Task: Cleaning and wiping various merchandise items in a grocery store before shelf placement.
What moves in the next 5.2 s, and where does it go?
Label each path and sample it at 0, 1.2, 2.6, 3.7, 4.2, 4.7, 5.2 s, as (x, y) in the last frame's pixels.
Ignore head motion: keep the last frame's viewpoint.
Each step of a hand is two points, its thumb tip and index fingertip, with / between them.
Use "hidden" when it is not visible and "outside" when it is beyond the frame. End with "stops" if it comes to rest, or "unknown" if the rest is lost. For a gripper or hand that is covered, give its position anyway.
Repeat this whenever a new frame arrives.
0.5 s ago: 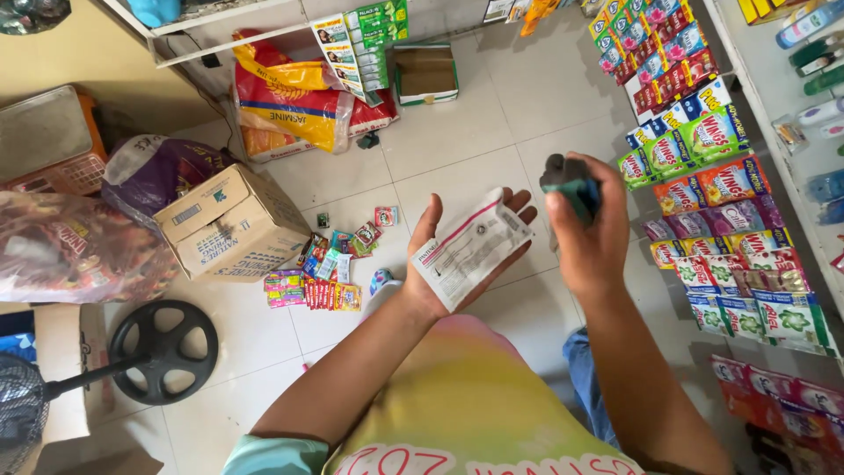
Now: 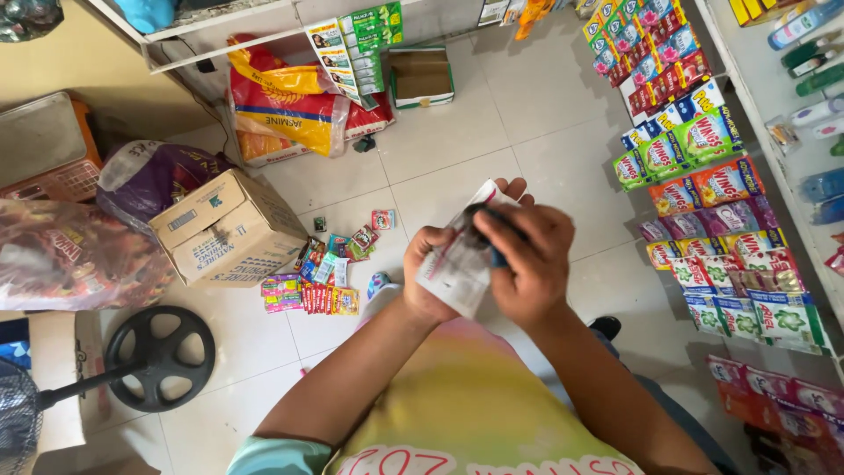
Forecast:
white sachet with pink stripe: (462, 257) (470, 276) (347, 257) (364, 259) (373, 228) (351, 240) (408, 242)
dark teal wiping cloth: (494, 227) (479, 218) (371, 233) (333, 233) (346, 252) (395, 216) (329, 247)
left hand: (439, 229)/(506, 186) (463, 286)/(479, 221) (335, 293)/(355, 213) (359, 287)/(374, 225) (365, 283)/(372, 214) (336, 288)/(352, 205) (379, 301)/(386, 276)
right hand: (497, 254)/(475, 221) (494, 238)/(464, 220) (382, 243)/(345, 240) (356, 245)/(325, 227) (359, 252)/(333, 246) (424, 235)/(388, 223) (356, 251)/(315, 247)

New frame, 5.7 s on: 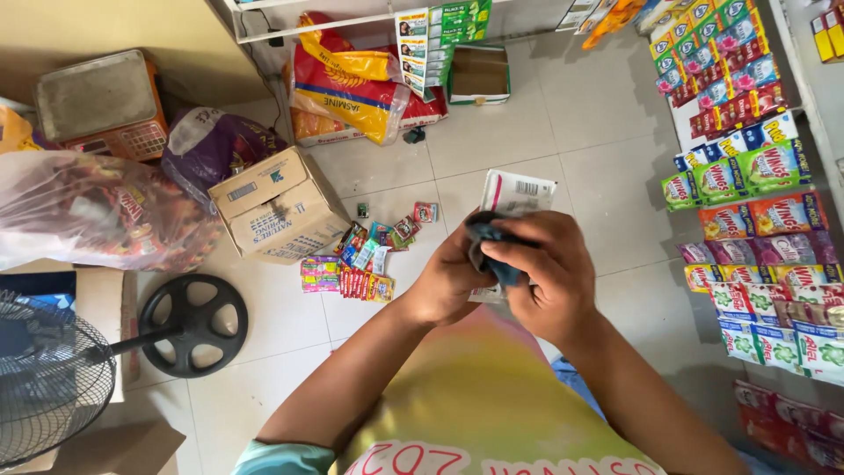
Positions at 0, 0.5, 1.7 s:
white sachet with pink stripe: (512, 227) (486, 225) (487, 190)
dark teal wiping cloth: (496, 245) (544, 233) (537, 231)
left hand: (487, 284)/(507, 217) (471, 249)/(486, 193) (447, 173)/(491, 145)
right hand: (517, 255)/(491, 242) (540, 247)/(541, 230) (544, 254)/(534, 213)

